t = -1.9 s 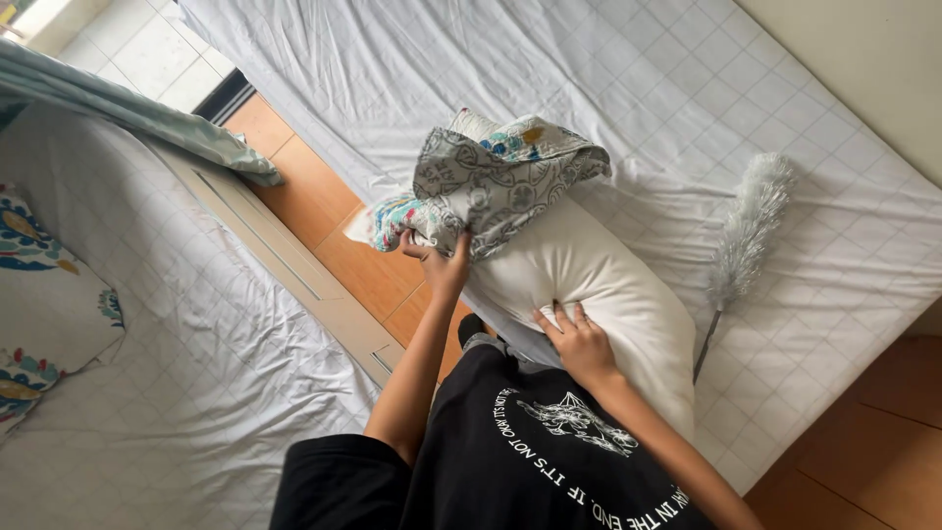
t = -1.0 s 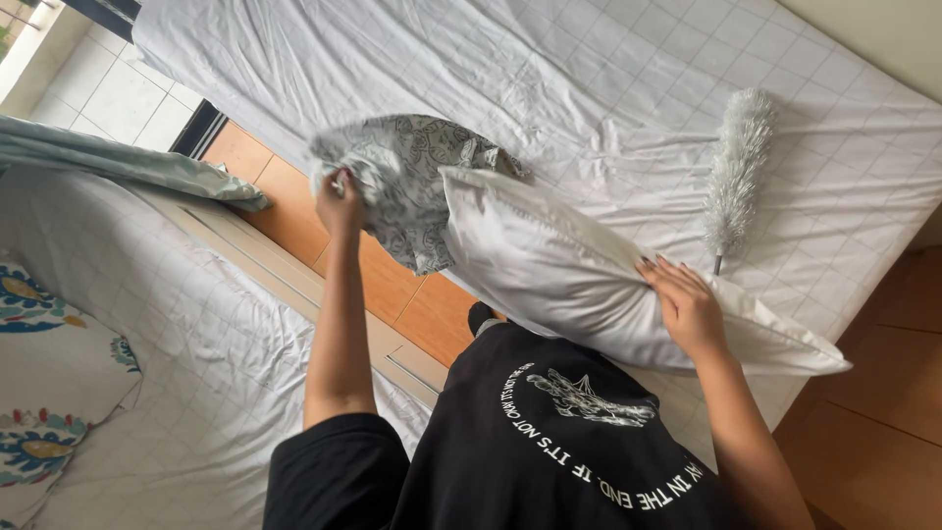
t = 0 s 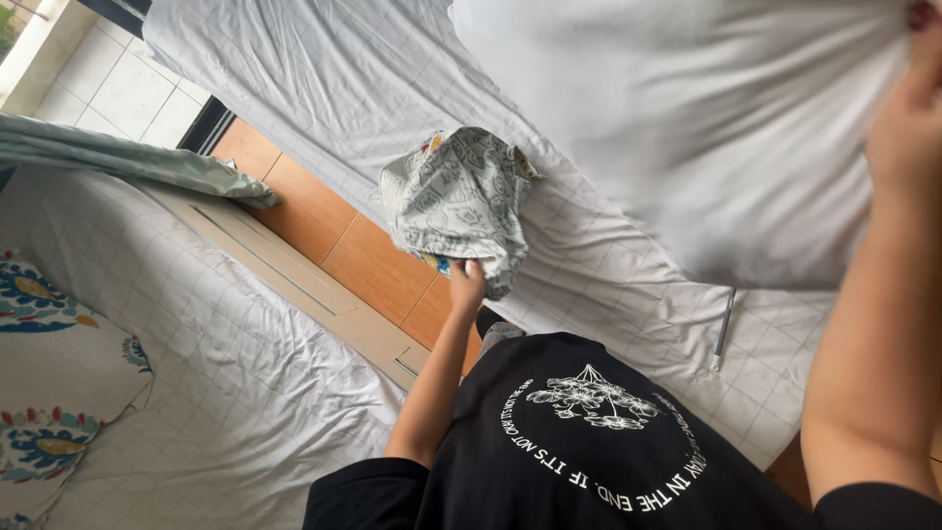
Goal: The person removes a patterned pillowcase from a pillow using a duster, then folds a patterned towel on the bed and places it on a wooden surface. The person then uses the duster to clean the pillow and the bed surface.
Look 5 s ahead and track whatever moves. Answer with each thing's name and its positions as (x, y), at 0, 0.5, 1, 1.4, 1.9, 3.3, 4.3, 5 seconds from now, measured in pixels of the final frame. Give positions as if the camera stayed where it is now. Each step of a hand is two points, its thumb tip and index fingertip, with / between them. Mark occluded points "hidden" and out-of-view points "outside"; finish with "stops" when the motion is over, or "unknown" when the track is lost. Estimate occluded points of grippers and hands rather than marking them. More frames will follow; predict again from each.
quilted floral pillowcase: (458, 199) (462, 212) (469, 204) (489, 246) (534, 88) (439, 222) (475, 233) (472, 48)
plain white pillow: (648, 154) (645, 96) (609, 210) stops
left hand: (475, 256)/(462, 255) (497, 295)/(472, 282) (535, 297)/(508, 277) (560, 339)/(541, 300) (332, 139)/(266, 126) (494, 298)/(485, 284) (386, 304)/(379, 298) (333, 220)/(312, 200)

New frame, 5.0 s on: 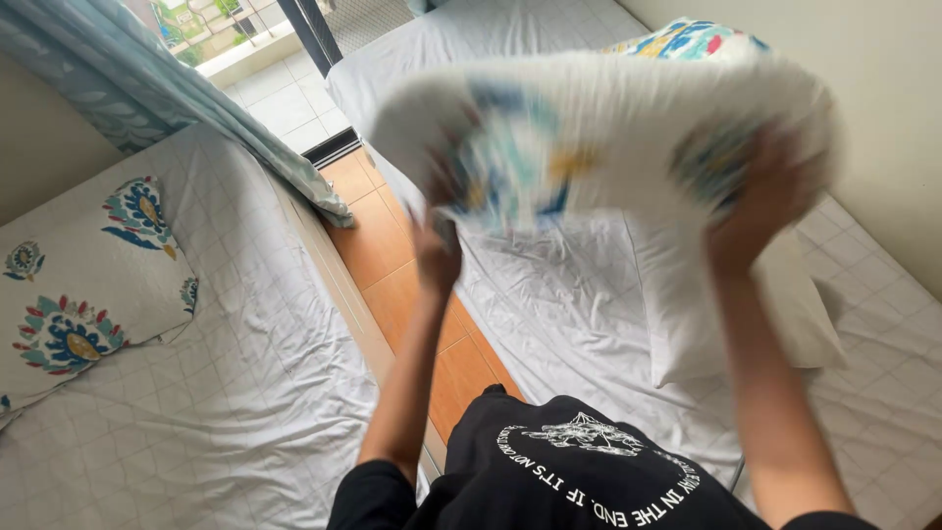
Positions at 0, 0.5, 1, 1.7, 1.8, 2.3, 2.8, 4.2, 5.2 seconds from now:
quilted floral pillowcase: (603, 132) (552, 262) (558, 188) (570, 133) (570, 133) (551, 275) (585, 133) (547, 175) (542, 266)
left hand: (449, 218)/(442, 197) (448, 272)/(457, 269) (466, 312)/(474, 286) (381, 161)/(380, 142) (383, 176)/(370, 151) (453, 401)/(457, 398) (396, 161)/(407, 136) (375, 241)/(398, 222) (446, 419)/(451, 413)
right hand: (734, 170)/(766, 130) (663, 326)/(653, 308) (658, 266)/(657, 251) unknown

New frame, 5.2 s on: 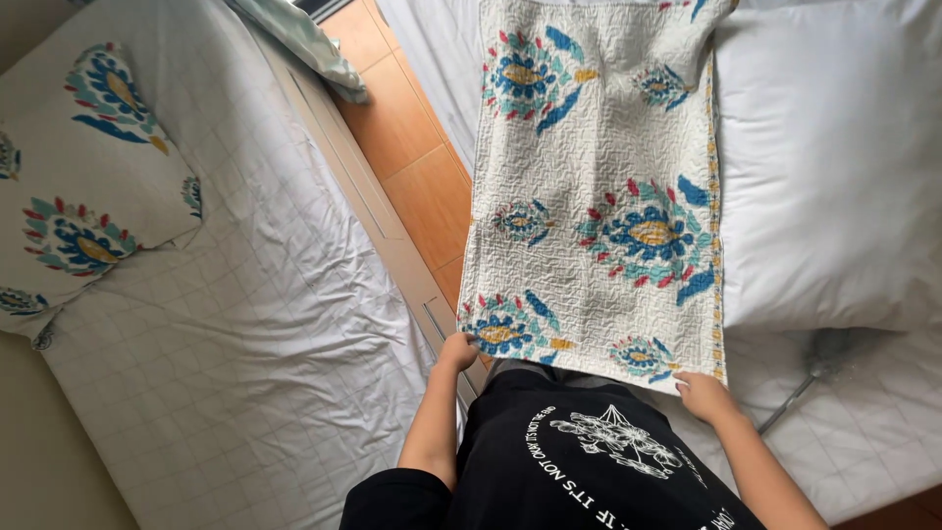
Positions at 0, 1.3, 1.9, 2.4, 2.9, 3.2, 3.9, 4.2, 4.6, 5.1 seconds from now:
quilted floral pillowcase: (596, 184) (589, 181) (627, 177) (653, 127) (585, 203) (557, 238) (552, 238) (554, 230) (543, 219) (520, 220)
left hand: (472, 345)/(477, 338) (482, 187)/(472, 193) (438, 159)/(448, 160) (370, 39)/(388, 44) (377, 216)/(383, 209) (415, 254)/(413, 264) (412, 253)/(415, 256) (420, 257)/(422, 259) (421, 265)/(422, 266) (423, 268)/(423, 268)
right hand: (679, 381)/(672, 371) (691, 210)/(701, 212) (808, 198)/(805, 198) outside (730, 351)/(725, 347) (647, 374)/(642, 380) (638, 353)/(662, 356) (572, 242)/(580, 233) (464, 137)/(464, 126) (458, 136)/(466, 129)

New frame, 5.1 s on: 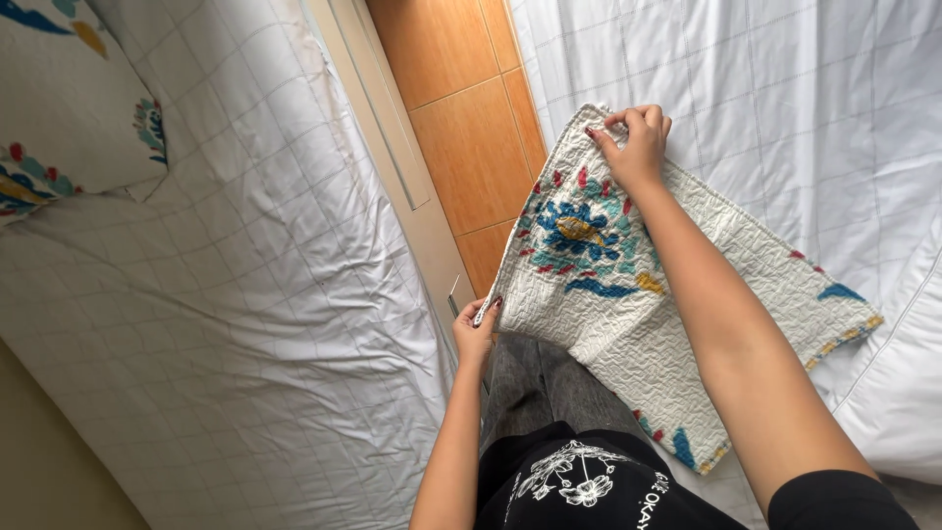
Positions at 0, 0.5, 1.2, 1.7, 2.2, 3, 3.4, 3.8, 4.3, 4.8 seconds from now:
quilted floral pillowcase: (655, 287) (651, 281) (654, 291) (824, 421) hidden (721, 294) outside outside (723, 283) (726, 276)
left hand: (496, 303)/(493, 299) (494, 304)/(488, 297) (492, 333)/(490, 318) (479, 365)/(482, 350) outside (536, 341)/(539, 327) unknown
right hand: (592, 132)/(608, 123) (598, 121)/(610, 121) (630, 126)/(632, 115) outside outside (878, 428)/(879, 408) unknown

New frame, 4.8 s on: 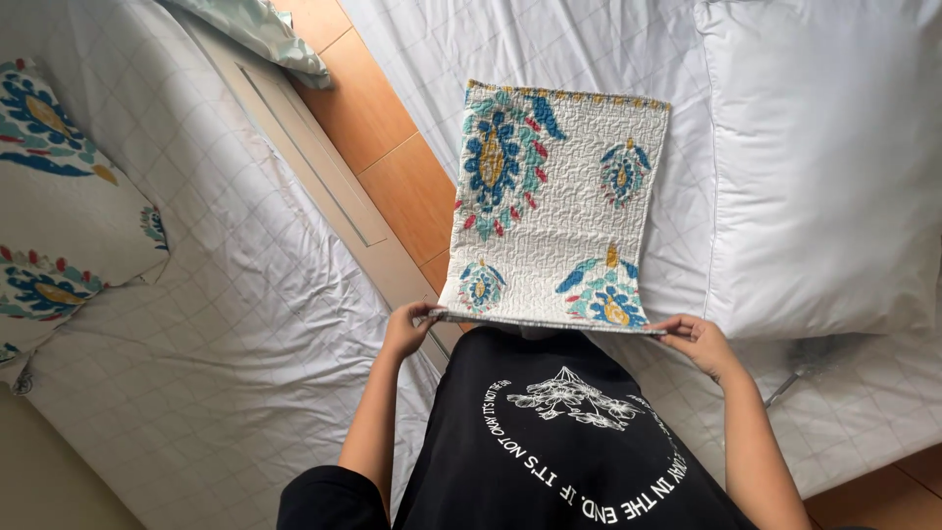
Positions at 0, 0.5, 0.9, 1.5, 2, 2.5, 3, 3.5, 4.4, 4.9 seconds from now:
quilted floral pillowcase: (556, 213) (566, 172) (564, 151) (566, 149) (572, 145) (574, 152) stops
left hand: (437, 317)/(441, 310) (454, 149)/(457, 144) (460, 87)/(462, 87) (467, 149)/(468, 155) (475, 117)/(474, 113) (479, 140)/(472, 146) (471, 181)/(471, 198) (470, 198)/(466, 205) (464, 202)/(460, 205) (462, 206)/(459, 210)
right hand: (663, 339)/(657, 329) (693, 171)/(694, 160) (683, 111)/(686, 98) (646, 165)/(655, 165) (657, 150)/(663, 152) (654, 176)/(659, 181) (650, 218)/(649, 216) (650, 225)/(653, 222) stops

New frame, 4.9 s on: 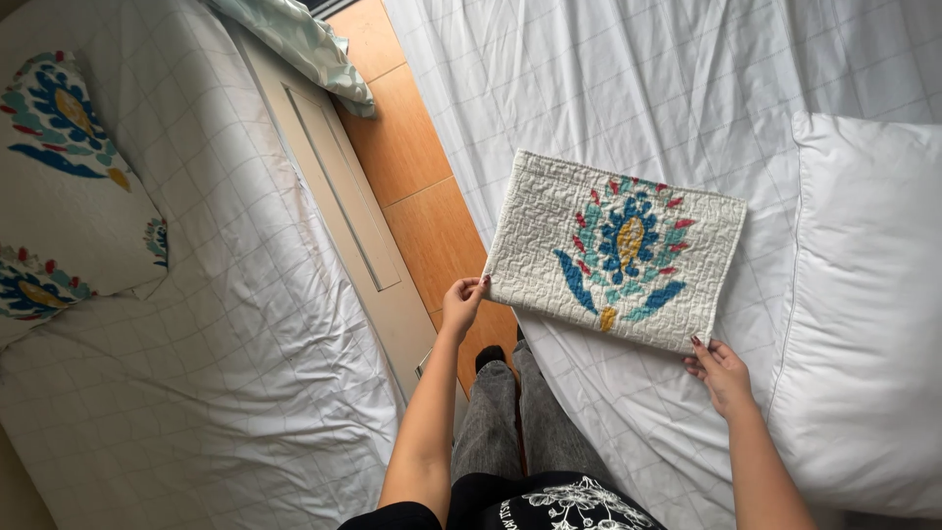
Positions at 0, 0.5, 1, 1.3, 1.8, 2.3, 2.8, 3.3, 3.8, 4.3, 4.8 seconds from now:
quilted floral pillowcase: (617, 252) (614, 259) (619, 280) (619, 280) (619, 280) (628, 279) (637, 252) (608, 258) (621, 252) (627, 248) (620, 252)
left hand: (485, 284)/(481, 285) (483, 305)/(473, 296) (521, 318)/(492, 288) (555, 292)/(540, 256) (490, 256)/(488, 250) (529, 261)/(518, 272) (501, 295)/(505, 275) (511, 294)/(508, 297) (523, 282)/(500, 272) (519, 225)/(496, 198) (516, 281)/(504, 286)
right hand: (695, 344)/(694, 343) (710, 352)/(711, 345) (667, 327)/(688, 312) (629, 303)/(645, 271) (729, 263)/(746, 260) (733, 267)/(738, 248) (767, 352)/(770, 331) (554, 300)/(560, 271) (687, 254)/(724, 233) (722, 234)/(749, 208) (717, 294)/(737, 295)

